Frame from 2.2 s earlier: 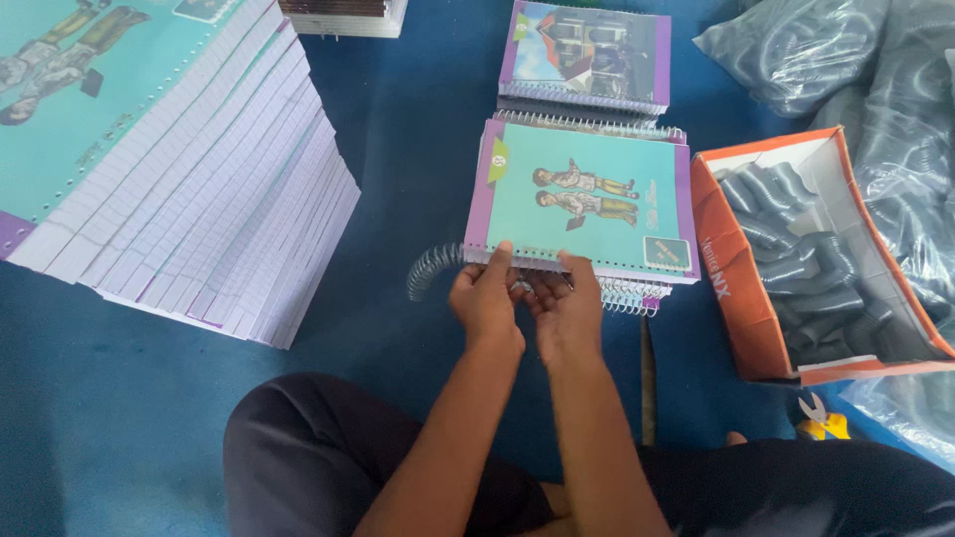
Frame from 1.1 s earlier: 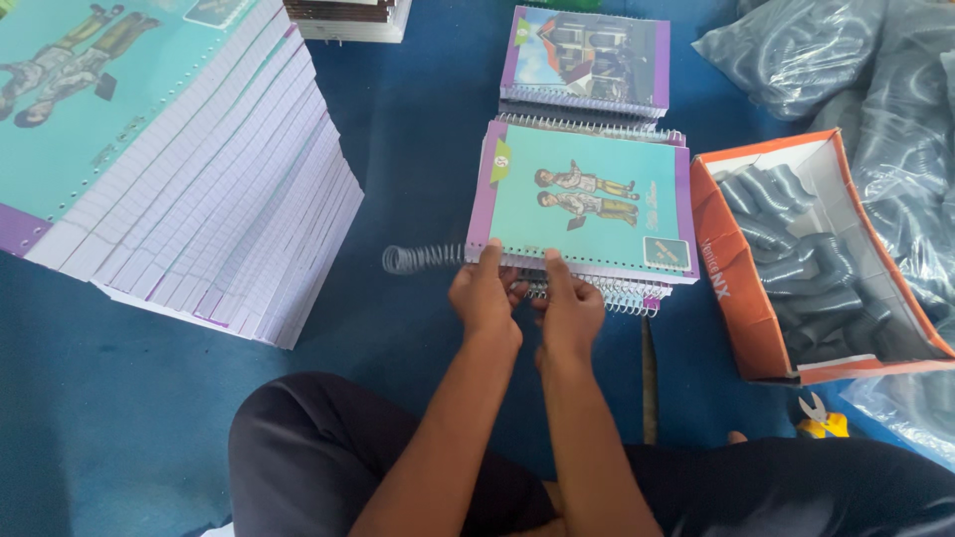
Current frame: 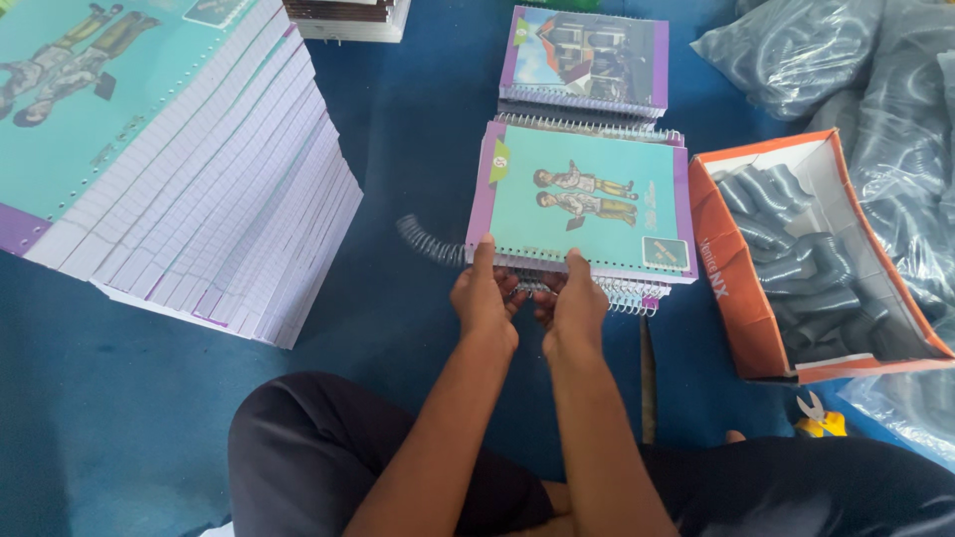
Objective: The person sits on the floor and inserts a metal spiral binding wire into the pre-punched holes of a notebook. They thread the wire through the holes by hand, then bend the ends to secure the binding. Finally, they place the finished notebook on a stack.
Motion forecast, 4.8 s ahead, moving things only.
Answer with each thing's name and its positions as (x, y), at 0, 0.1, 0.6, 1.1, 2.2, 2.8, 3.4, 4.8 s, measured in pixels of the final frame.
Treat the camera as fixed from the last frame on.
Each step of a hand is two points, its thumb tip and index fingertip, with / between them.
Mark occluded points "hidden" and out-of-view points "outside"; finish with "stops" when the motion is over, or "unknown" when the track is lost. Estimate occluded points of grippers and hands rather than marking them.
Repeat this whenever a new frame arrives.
left hand: (486, 238)/(497, 262) (484, 243)/(496, 262) (507, 238)/(498, 262) (475, 248)/(483, 246) (510, 254)/(499, 252) (516, 241)/(500, 266) (517, 244)/(503, 264) (487, 249)/(482, 265)
right hand: (577, 252)/(554, 266) (578, 247)/(554, 274) (570, 249)/(558, 255) (555, 248)/(555, 267) (549, 247)/(544, 268) (562, 262)/(572, 276) (582, 257)/(575, 279) (591, 249)/(553, 269)

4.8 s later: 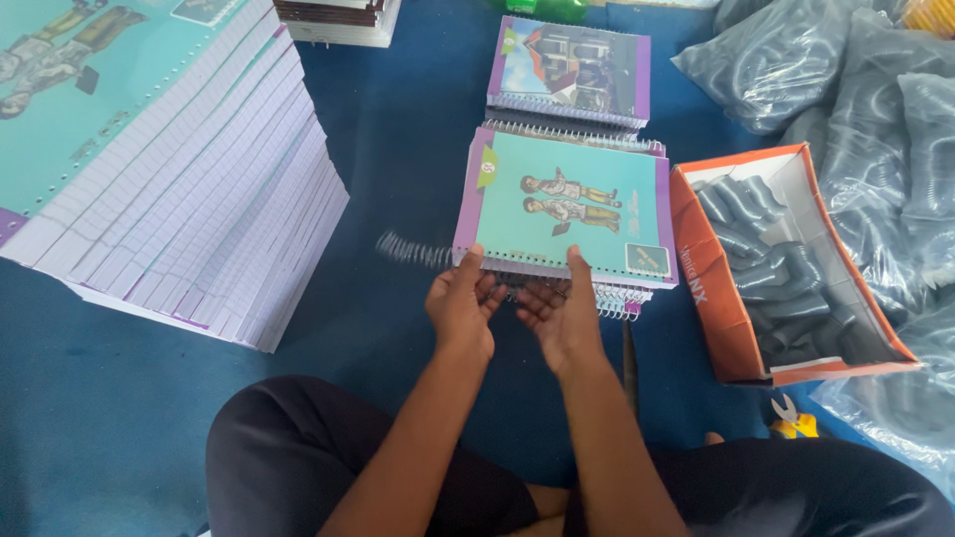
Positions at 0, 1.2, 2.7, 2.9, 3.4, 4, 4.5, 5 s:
left hand: (475, 251)/(470, 267) (462, 261)/(463, 255) (479, 250)/(480, 275) (475, 245)/(484, 271) (502, 259)/(501, 261) (477, 263)/(486, 259) (473, 259)/(474, 264) (467, 241)/(481, 273)
right hand: (577, 253)/(539, 272) (532, 246)/(522, 276) (524, 255)/(512, 268) (540, 272)/(533, 271) (566, 264)/(550, 271) (570, 248)/(552, 287) (554, 253)/(532, 263) (521, 271)/(532, 263)

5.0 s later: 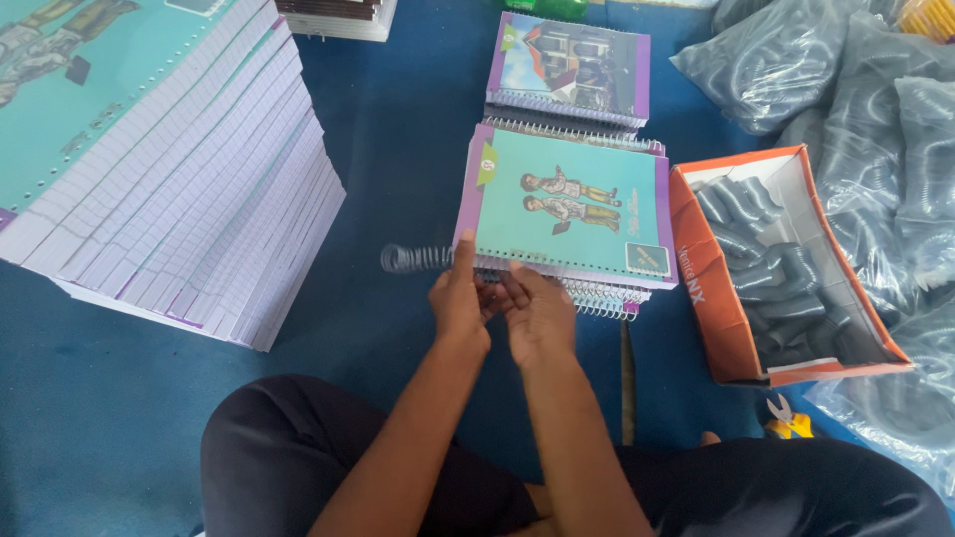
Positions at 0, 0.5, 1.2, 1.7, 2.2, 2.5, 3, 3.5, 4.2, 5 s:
left hand: (465, 236)/(479, 268) (458, 260)/(469, 262) (455, 238)/(474, 269) (472, 257)/(486, 269) (472, 241)/(477, 271) (470, 242)/(477, 274) (471, 245)/(480, 275) (462, 258)/(473, 256) (474, 247)/(468, 271) (459, 249)/(466, 264)
right hand: (519, 267)/(530, 259) (532, 242)/(520, 270) (506, 262)/(512, 263) (514, 247)/(514, 277) (573, 271)/(567, 282) (569, 274)/(566, 280) (575, 268)/(566, 283) (578, 252)/(554, 285) (527, 265)/(529, 260) (524, 240)/(513, 270)

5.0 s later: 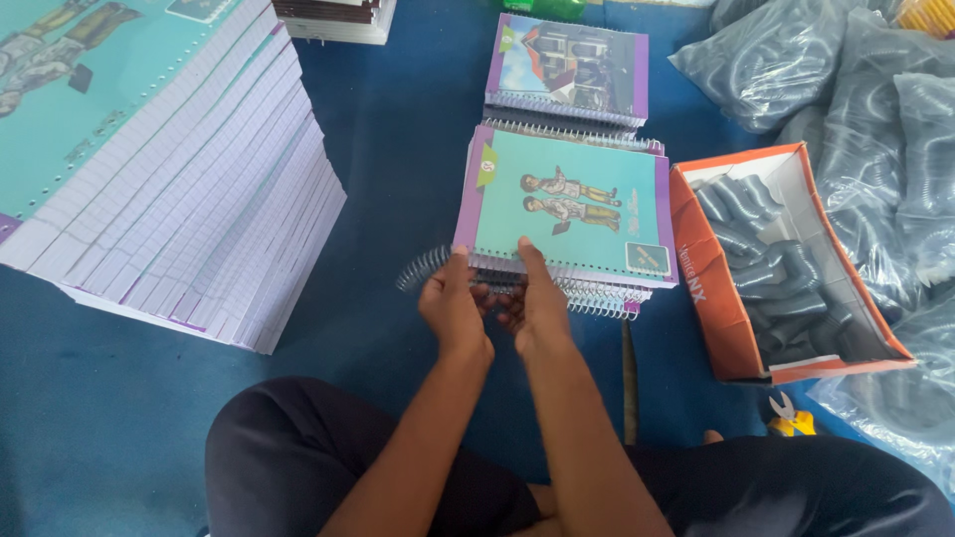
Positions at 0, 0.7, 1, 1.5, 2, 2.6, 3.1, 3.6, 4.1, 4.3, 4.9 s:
left hand: (459, 251)/(467, 266) (473, 249)/(486, 256) (476, 258)/(482, 262) (469, 241)/(479, 273) (476, 249)/(478, 273) (476, 244)/(481, 273) (478, 247)/(481, 276) (473, 250)/(481, 271) (465, 258)/(471, 255) (467, 259)/(471, 256) (470, 243)/(469, 271)
right hand: (524, 242)/(514, 272) (520, 258)/(527, 264) (527, 251)/(527, 278) (537, 272)/(531, 273) (542, 258)/(535, 282) (573, 277)/(562, 282) (587, 276)/(578, 285) (584, 267)/(574, 277) (584, 261)/(564, 273) (585, 254)/(564, 278) (540, 263)/(538, 261)

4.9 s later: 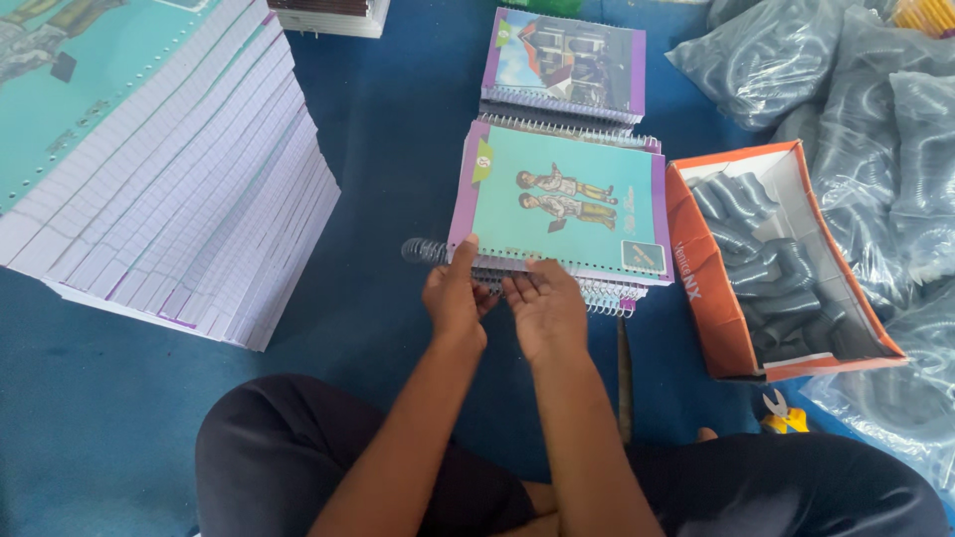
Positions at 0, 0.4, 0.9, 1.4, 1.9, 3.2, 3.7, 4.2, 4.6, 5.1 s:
right hand: (538, 259)/(536, 257) (534, 252)/(535, 264) (530, 255)/(532, 255) (525, 251)/(530, 262) (538, 250)/(533, 256) (579, 265)/(573, 277) (587, 277)/(587, 279) (590, 261)/(576, 273) (590, 247)/(570, 276) (538, 266)/(539, 261)

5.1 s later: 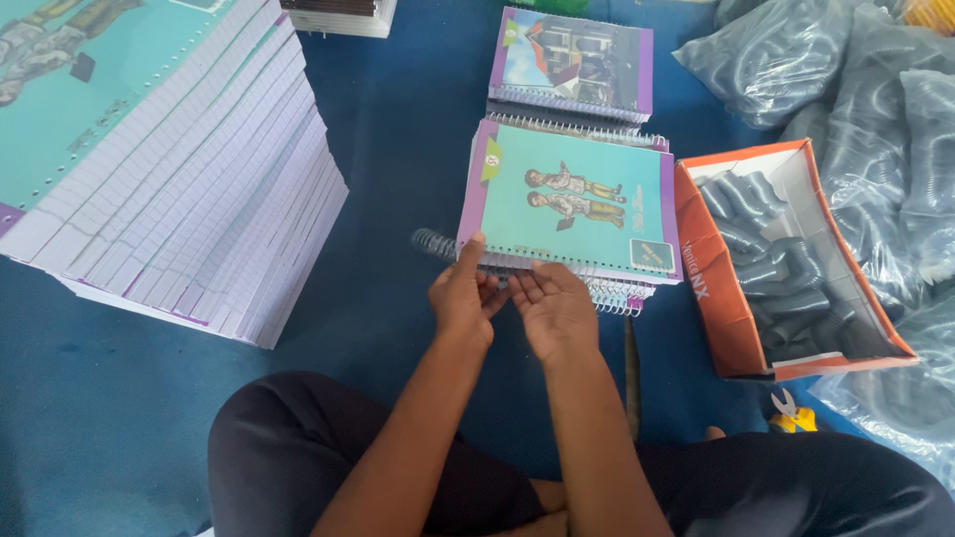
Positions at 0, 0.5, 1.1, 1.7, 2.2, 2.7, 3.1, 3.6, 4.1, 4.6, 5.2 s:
left hand: (476, 235)/(478, 265) (464, 243)/(474, 250) (468, 234)/(485, 250) (494, 239)/(488, 265) (503, 253)/(499, 247) (496, 231)/(496, 255) (483, 237)/(485, 251) (486, 237)/(486, 243) (485, 234)/(483, 235) (476, 235)/(482, 239) (469, 246)/(478, 245)
right hand: (541, 262)/(542, 257) (543, 245)/(539, 262) (535, 257)/(540, 259) (557, 253)/(554, 254) (562, 246)/(555, 265) (595, 268)/(587, 264) (595, 274)/(591, 272) (600, 267)/(594, 271) (601, 262)/(589, 272) (593, 254)/(589, 269) (594, 256)/(588, 272)

